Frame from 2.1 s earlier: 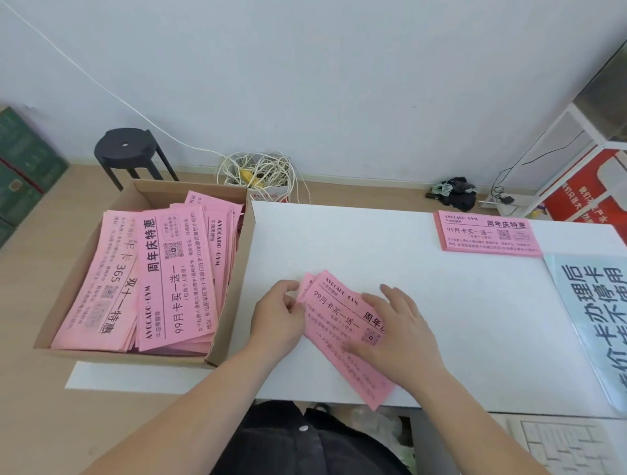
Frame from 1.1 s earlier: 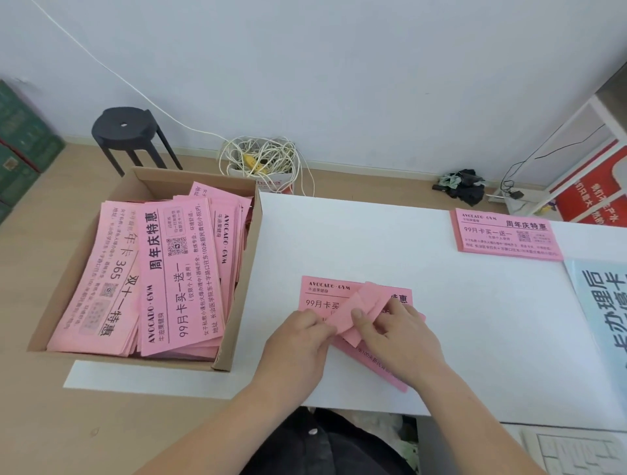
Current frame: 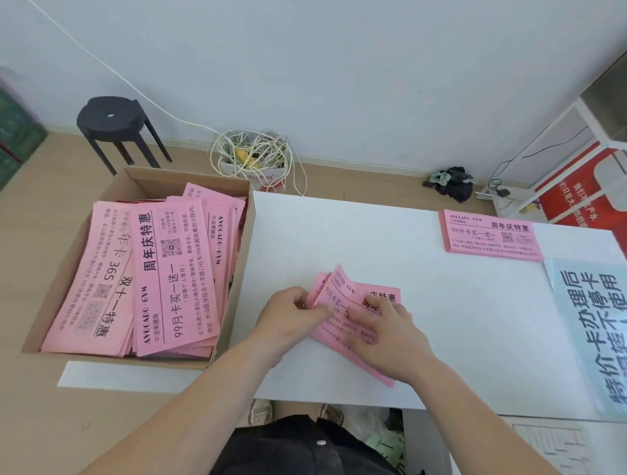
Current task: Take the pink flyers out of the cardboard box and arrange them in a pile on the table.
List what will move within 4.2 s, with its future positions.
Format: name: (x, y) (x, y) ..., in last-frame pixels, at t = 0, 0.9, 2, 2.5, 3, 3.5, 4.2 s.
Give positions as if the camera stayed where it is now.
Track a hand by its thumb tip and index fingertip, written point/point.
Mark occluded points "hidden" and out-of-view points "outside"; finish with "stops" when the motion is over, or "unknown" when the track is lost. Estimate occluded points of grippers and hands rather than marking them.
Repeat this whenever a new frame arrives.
bunch of pink flyers: (348, 318) (367, 300) (476, 231) (496, 228) (492, 229) (498, 227) (468, 231)
left hand: (333, 302)/(317, 311) (315, 298)/(318, 283) (425, 224)/(429, 208) (460, 224)/(443, 207) (466, 247)/(457, 219) (470, 242)/(457, 218) (214, 230)/(220, 215)
right hand: (350, 334)/(345, 309) (414, 317)/(412, 298) (528, 233)/(528, 220) (538, 230)/(541, 220) (509, 258)/(521, 229) (509, 253)/(519, 229) (239, 210)/(231, 200)

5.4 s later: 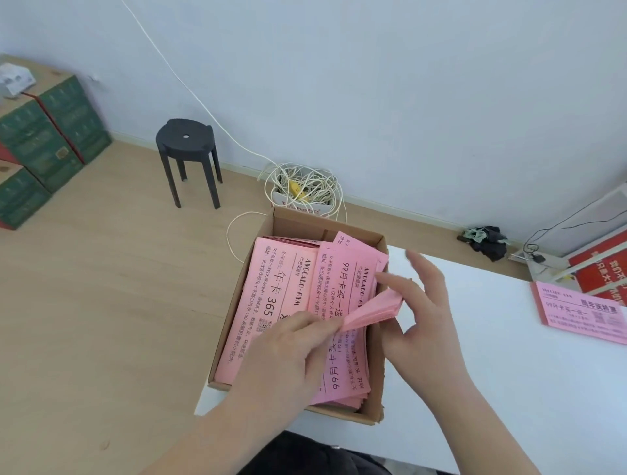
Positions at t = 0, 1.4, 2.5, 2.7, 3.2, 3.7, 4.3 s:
bunch of pink flyers: (358, 315) (362, 314) (406, 312) (404, 310) (473, 329) (563, 392) (475, 372)
left hand: (332, 333)/(345, 312) (322, 298)/(309, 312) (302, 288)/(303, 275) (325, 285)/(320, 263) (421, 305)/(422, 297) (483, 356)/(461, 371) (444, 345)/(444, 347)
right hand: (386, 315)/(378, 276) (415, 297)/(419, 305) (450, 328)/(450, 329) (449, 322)/(448, 318) (506, 348)/(495, 339) (598, 415)/(595, 407) (593, 423)/(598, 417)

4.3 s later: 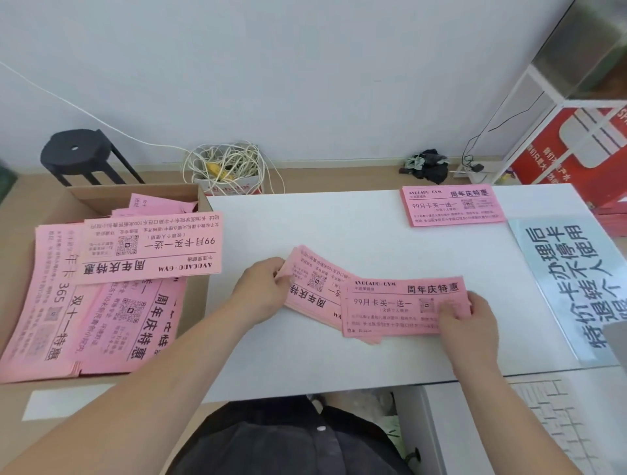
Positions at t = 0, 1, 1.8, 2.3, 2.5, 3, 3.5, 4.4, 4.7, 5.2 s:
bunch of pink flyers: (321, 292) (318, 293) (347, 284) (351, 278) (340, 282) (316, 286) (312, 286) (346, 282) (330, 284) (357, 258)
thin bunch of pink flyers: (405, 306) (439, 289) (439, 289) (439, 289) (439, 289) (422, 290) (423, 307) hidden hidden hidden
left hand: (289, 276)/(291, 278) (300, 276)/(295, 261) (317, 246)/(321, 249) (319, 226)/(341, 256) (320, 261)/(333, 265) (294, 257)/(313, 233) (278, 291)/(278, 254) (286, 261)/(311, 251) (292, 263)/(301, 244) (301, 244)/(315, 240)
right hand: (444, 304)/(455, 297) (350, 294)/(366, 264) (366, 283)/(365, 273) (366, 277)/(369, 270) (365, 271)/(373, 265) (412, 306)/(424, 252) (399, 320)/(424, 276) (365, 263)/(351, 260) (341, 261)/(327, 249) (409, 252)/(406, 242)

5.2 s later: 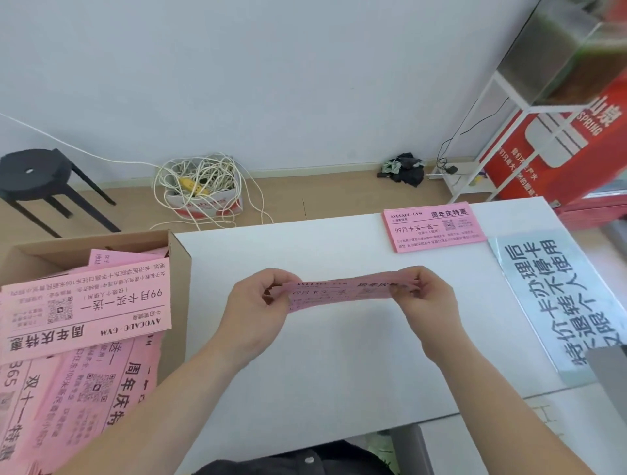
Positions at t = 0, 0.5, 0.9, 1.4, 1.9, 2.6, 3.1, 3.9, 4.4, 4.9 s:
bunch of pink flyers: (343, 290) (340, 293) (396, 255) (432, 223) (429, 223) stops
pale pink flyer: (85, 306) (85, 306) (85, 306) (85, 306) (85, 306) (85, 306) (86, 303) (55, 272) hidden hidden
thick stack of pink flyers: (98, 382) (98, 382) (98, 382) (98, 382) (98, 382) (98, 382) (98, 382) (98, 382) (111, 340) (111, 369)
left hand: (284, 291)/(299, 288) (289, 302)/(292, 293) (338, 264)/(349, 263) (394, 225)/(386, 224) (411, 245)/(401, 221) (348, 269)/(343, 249) (48, 341)/(47, 316) outside (66, 366)/(51, 371) (57, 368)/(23, 345)
right hand: (396, 289)/(392, 281) (386, 298)/(381, 287) (449, 249)/(443, 244) (475, 214)/(478, 203) (451, 243)/(456, 213) (334, 244)/(329, 233) (118, 323)/(112, 310) (100, 248)/(122, 204) (130, 269)/(126, 251) (150, 304)/(137, 300)

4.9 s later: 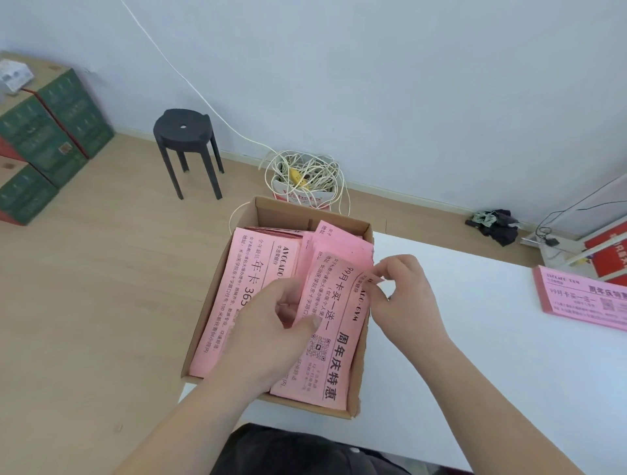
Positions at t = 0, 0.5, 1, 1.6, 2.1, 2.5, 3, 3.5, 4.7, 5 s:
thick stack of pink flyers: (328, 328) (341, 302) (331, 307) (342, 303) (333, 294) (327, 292) (333, 293) (383, 265) (478, 374) (496, 380)
left hand: (317, 313)/(312, 286) (319, 344)/(335, 318) (324, 306)/(312, 269) (326, 332)/(338, 299) (330, 303)/(331, 286) (314, 328)/(328, 289) (321, 302)/(330, 256) (368, 233)/(392, 208) (440, 373)/(456, 355) (445, 374)/(473, 351)
right hand: (368, 285)/(367, 279) (375, 299)/(367, 262) (349, 278)/(353, 252) (367, 298)/(359, 275) (342, 291)/(347, 266) (350, 287)/(359, 223) (356, 294)/(350, 283) (414, 285)/(412, 266) (535, 397)/(535, 369) (553, 399)/(557, 366)

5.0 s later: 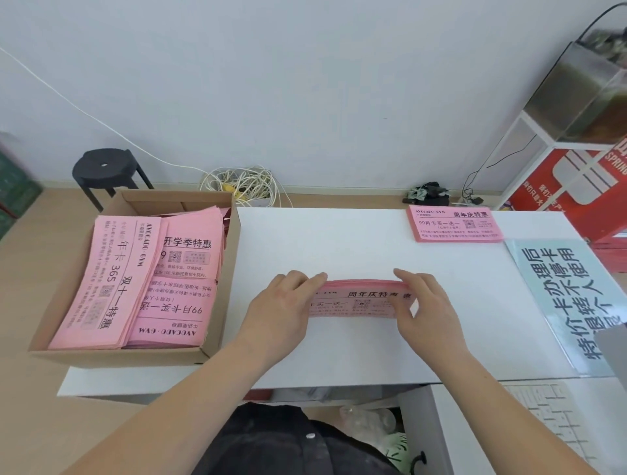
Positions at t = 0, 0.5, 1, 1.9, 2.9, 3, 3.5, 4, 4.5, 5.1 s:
thick stack of pink flyers: (358, 298) (360, 299) (358, 301) (347, 294) (355, 290) (355, 292) (354, 289) (345, 318) (338, 322) (338, 322)
left hand: (302, 300)/(321, 273) (302, 300)/(315, 285) (310, 303)/(322, 269) (288, 303)/(308, 275) (305, 302)/(319, 270) (302, 300)/(314, 273) (307, 286)/(325, 266) (305, 300)/(315, 287) (326, 322)/(318, 289) (325, 327)/(318, 293)
right hand: (399, 298)/(396, 270) (402, 299)/(402, 277) (400, 304)/(394, 275) (393, 301)/(382, 272) (392, 306)/(395, 266) (390, 305)/(396, 266) (398, 292)/(388, 259) (377, 311)/(371, 289) (362, 324)/(369, 292) (362, 327)/(368, 291)

